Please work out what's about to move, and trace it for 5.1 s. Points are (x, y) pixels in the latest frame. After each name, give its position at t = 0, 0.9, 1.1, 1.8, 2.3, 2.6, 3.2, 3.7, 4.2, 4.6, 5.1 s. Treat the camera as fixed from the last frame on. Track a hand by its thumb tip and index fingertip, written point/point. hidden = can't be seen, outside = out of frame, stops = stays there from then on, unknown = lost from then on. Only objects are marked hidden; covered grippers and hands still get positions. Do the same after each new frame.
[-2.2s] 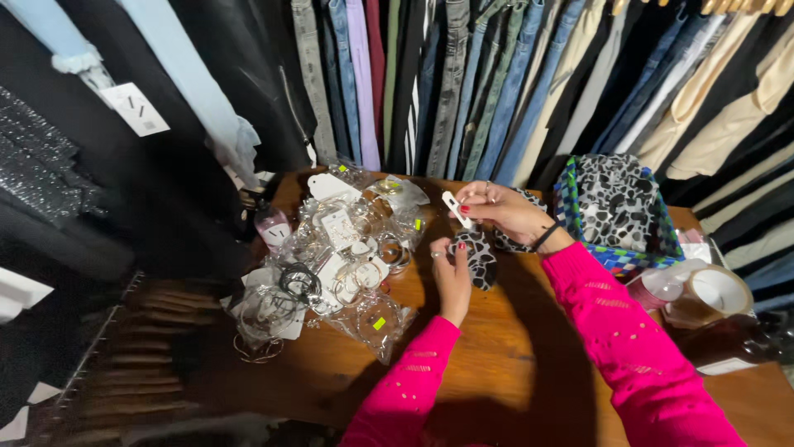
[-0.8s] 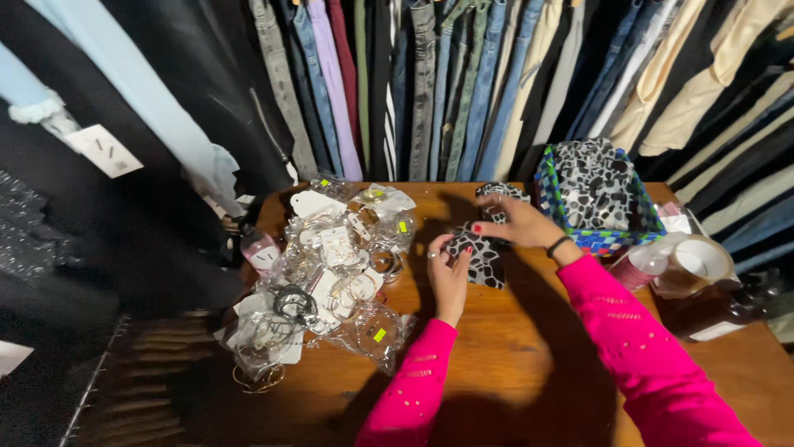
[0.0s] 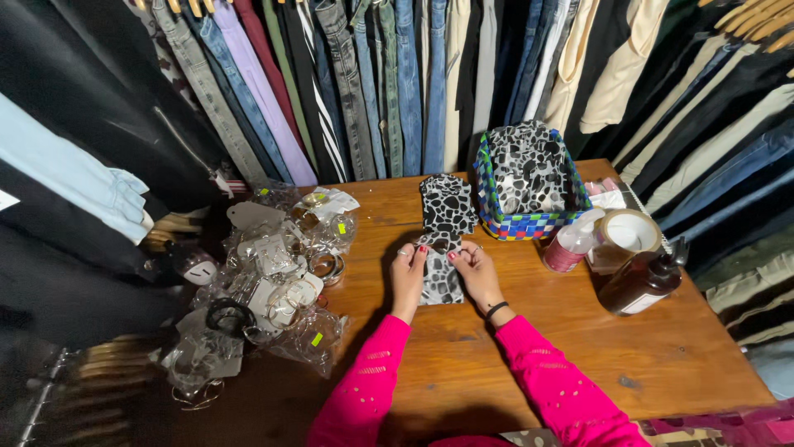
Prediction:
black-and-white spotted bag: (440, 269) (452, 199) stops
black-and-white spotted bag: hidden hidden hidden (546, 171) (489, 197) (450, 237) (431, 257) (431, 274) stops
left hand: (421, 248)/(423, 251) (464, 218)/(462, 198) (467, 215)/(462, 198) (543, 147)/(531, 158) (466, 168)/(459, 167) (426, 233)/(414, 228) (421, 254)/(413, 251) (419, 254)/(413, 236) (414, 254)/(407, 239) (415, 255)/(414, 242) (414, 255)/(414, 247)
right hand: (450, 254)/(448, 244) (459, 259)/(465, 241) (458, 259)/(462, 244) (457, 256)/(458, 247) (474, 242)/(473, 226) (456, 257)/(462, 247) (453, 253)/(456, 246) (446, 255)/(450, 255) (441, 250)/(448, 248) (444, 249)/(442, 248) (439, 247)/(448, 235)

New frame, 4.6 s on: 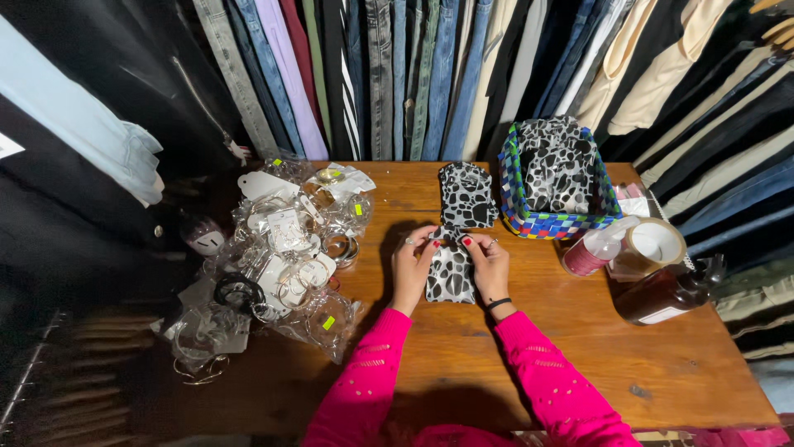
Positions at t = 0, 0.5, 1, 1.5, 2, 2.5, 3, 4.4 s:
black-and-white spotted bag: (449, 266) (451, 266) (450, 267) (450, 268) (447, 262) (438, 234) (440, 234) (445, 252)
left hand: (437, 240)/(437, 227) (434, 240)/(435, 231) (435, 240)/(437, 232) (438, 239)/(440, 239) (430, 233)/(418, 212) (447, 257)/(417, 217) (440, 260)/(420, 222) (431, 244)/(414, 228)
right hand: (466, 237)/(463, 236) (461, 235)/(472, 222) (459, 239)/(458, 236) (448, 254)/(446, 231) (444, 250)/(453, 240) (437, 235)/(452, 230) (443, 243)/(470, 235) (449, 191)/(446, 170)

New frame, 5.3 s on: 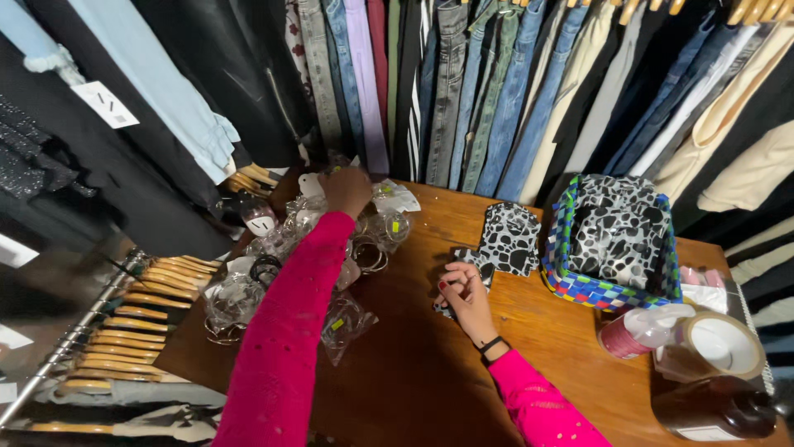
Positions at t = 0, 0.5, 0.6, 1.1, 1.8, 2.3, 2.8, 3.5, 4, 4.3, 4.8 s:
black-and-white spotted bag: (469, 273) (469, 273) (468, 273) (471, 271) (471, 274) (467, 289) (482, 259) (518, 241) (510, 245) (506, 233) (506, 233)
left hand: (371, 178)/(360, 192) (362, 193)/(354, 203) (367, 192)/(352, 198) (366, 186)/(357, 185) (388, 188)/(385, 185) (462, 272)/(452, 267) (467, 241)/(458, 237) (514, 225)/(523, 202) (527, 220)/(530, 210) (627, 235)/(613, 223) (620, 222)/(608, 221)
right hand: (443, 285)/(448, 267) (442, 284)/(446, 266) (441, 285)/(446, 269) (449, 284)/(446, 276) (441, 292)/(440, 287) (499, 293)/(503, 293) (491, 288)/(523, 266) (510, 282)/(522, 276) (506, 279)/(516, 271) (509, 277)/(513, 268) (504, 278)/(505, 273)

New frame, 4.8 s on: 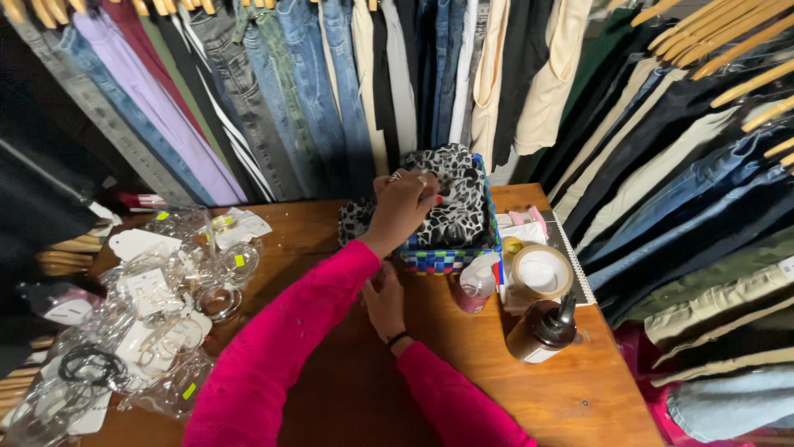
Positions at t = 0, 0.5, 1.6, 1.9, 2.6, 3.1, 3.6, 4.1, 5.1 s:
black-and-white spotted bag: (437, 206) (331, 296) (326, 306) (321, 312) (328, 302) (356, 276) (356, 276) (354, 278) (365, 234)
small jewelry card in clear wrap: hidden hidden hidden hidden hidden (269, 312) (150, 319) (155, 341) hidden
left hand: (434, 193)/(426, 195) (309, 269)/(309, 264) (290, 315)/(291, 302) (300, 330)/(301, 321) (292, 313)/(295, 308) (252, 316)/(259, 315) (152, 326)/(154, 315) (147, 344)/(159, 336) (356, 236)/(354, 220)
right hand: (365, 275)/(366, 269) (366, 271)/(331, 276) (345, 304)/(345, 289) (348, 302)/(351, 286) (358, 286)/(357, 290) (392, 267)/(389, 270) (391, 267)/(390, 269) (391, 267)/(390, 267) (364, 282)/(369, 285)

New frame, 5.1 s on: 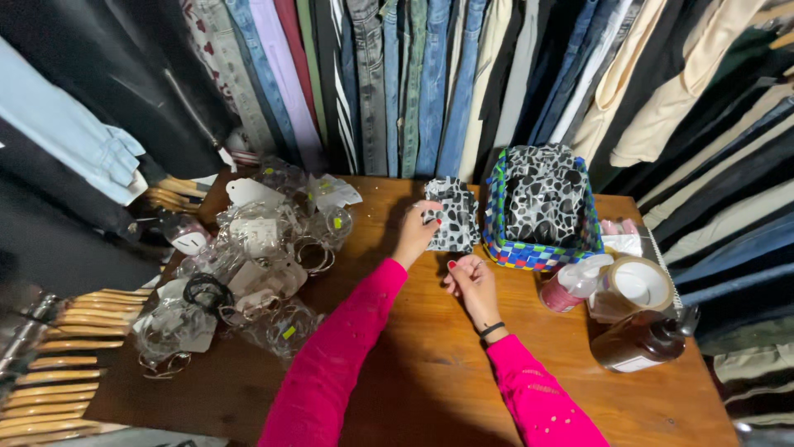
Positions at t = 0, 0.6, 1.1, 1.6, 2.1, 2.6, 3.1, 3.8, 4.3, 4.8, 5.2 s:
black-and-white spotted bag: hidden hidden hidden (539, 191) (474, 203) (428, 254) (421, 272) (459, 272) (457, 261) (442, 213) (450, 220)
white earring card in clear wrap: hidden hidden hidden hidden hidden hidden hidden (398, 281) (404, 310) stops
left hand: (440, 220)/(441, 204) (472, 242)/(473, 218) (484, 181)/(491, 180) (526, 181)/(529, 178) (452, 178)/(449, 173) (380, 258)/(388, 246) (401, 272)/(405, 275) (378, 264)/(380, 261) (408, 273)/(403, 271) (419, 196)/(411, 190) (444, 196)/(441, 186)
right hand: (451, 264)/(455, 267) (443, 267)/(446, 272) (442, 261)/(444, 266) (440, 260)/(449, 271) (472, 249)/(453, 239) (454, 260)/(454, 244) (449, 266)/(442, 255) (491, 270)/(481, 271) (483, 271)/(488, 269) (470, 272)/(478, 266) (471, 274)/(477, 266)

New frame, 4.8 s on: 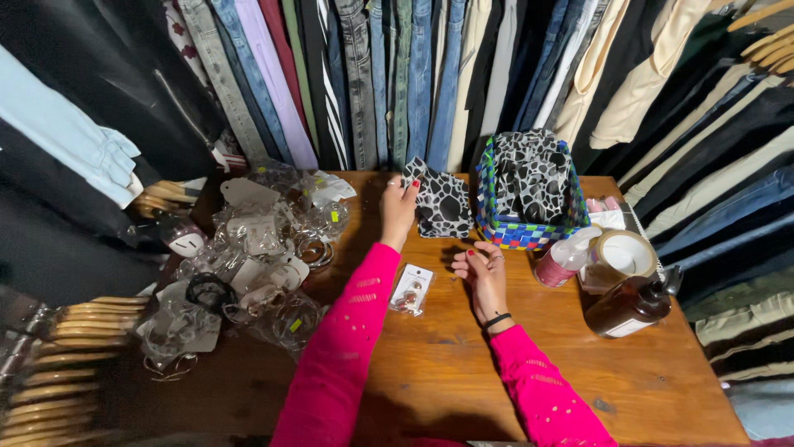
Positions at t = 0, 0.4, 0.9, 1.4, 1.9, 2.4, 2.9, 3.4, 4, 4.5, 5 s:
white earring card in clear wrap: (411, 289) (411, 289) (411, 289) (414, 290) (408, 295) (349, 310) (222, 350) (208, 348) (230, 341) hidden hidden
left hand: (416, 182)/(407, 178) (438, 183)/(433, 173) (469, 213)/(461, 191) (464, 199)/(456, 185) (413, 314)/(414, 277) (342, 325)/(350, 319) (229, 375)/(212, 340) (233, 365)/(218, 349) (441, 325)/(442, 308) (531, 177)/(529, 156) (524, 169)/(523, 171)
right hand: (470, 251)/(477, 245) (471, 253)/(476, 245) (466, 254)/(469, 247) (412, 286)/(420, 266) (419, 295)/(418, 281) (370, 298)/(365, 282) (301, 356)/(289, 332) (296, 349)/(285, 328) (455, 284)/(453, 265) (470, 287)/(470, 274) (476, 271)/(479, 255)

